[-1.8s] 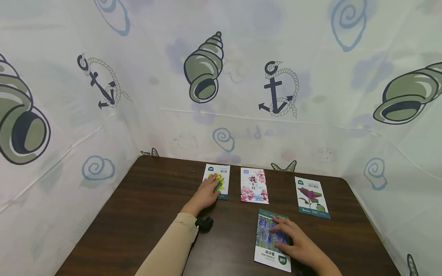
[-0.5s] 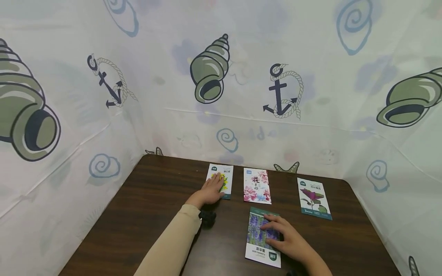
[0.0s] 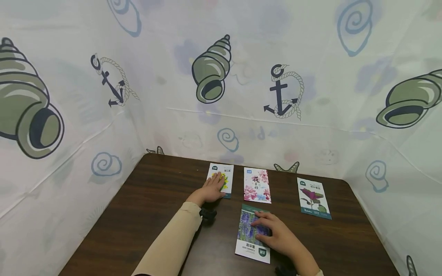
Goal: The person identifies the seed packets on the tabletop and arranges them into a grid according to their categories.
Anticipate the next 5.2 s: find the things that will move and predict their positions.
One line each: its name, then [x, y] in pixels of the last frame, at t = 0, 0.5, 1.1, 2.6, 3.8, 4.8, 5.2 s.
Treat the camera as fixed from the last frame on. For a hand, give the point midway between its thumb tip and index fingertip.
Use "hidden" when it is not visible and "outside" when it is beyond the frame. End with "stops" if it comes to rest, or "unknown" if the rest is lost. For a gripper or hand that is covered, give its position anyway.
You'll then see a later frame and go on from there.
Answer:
lavender seed packet: [254, 233] [245, 231] [226, 231] [215, 227] stops
right hand: [247, 231] [237, 229] [221, 228] [219, 229] [258, 200] [300, 192] [304, 193]

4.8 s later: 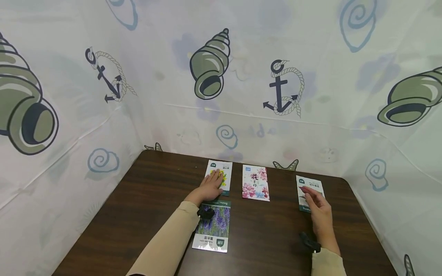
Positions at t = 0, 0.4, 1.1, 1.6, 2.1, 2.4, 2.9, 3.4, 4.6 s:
white seed packet with magenta flower: [312, 195] [312, 195] [312, 195] [310, 196] [305, 200] [306, 200] [303, 201] [301, 204] [299, 217]
right hand: [299, 190] [303, 192] [300, 194] [299, 196] [297, 200] [295, 201] [295, 201] [291, 204] [289, 218]

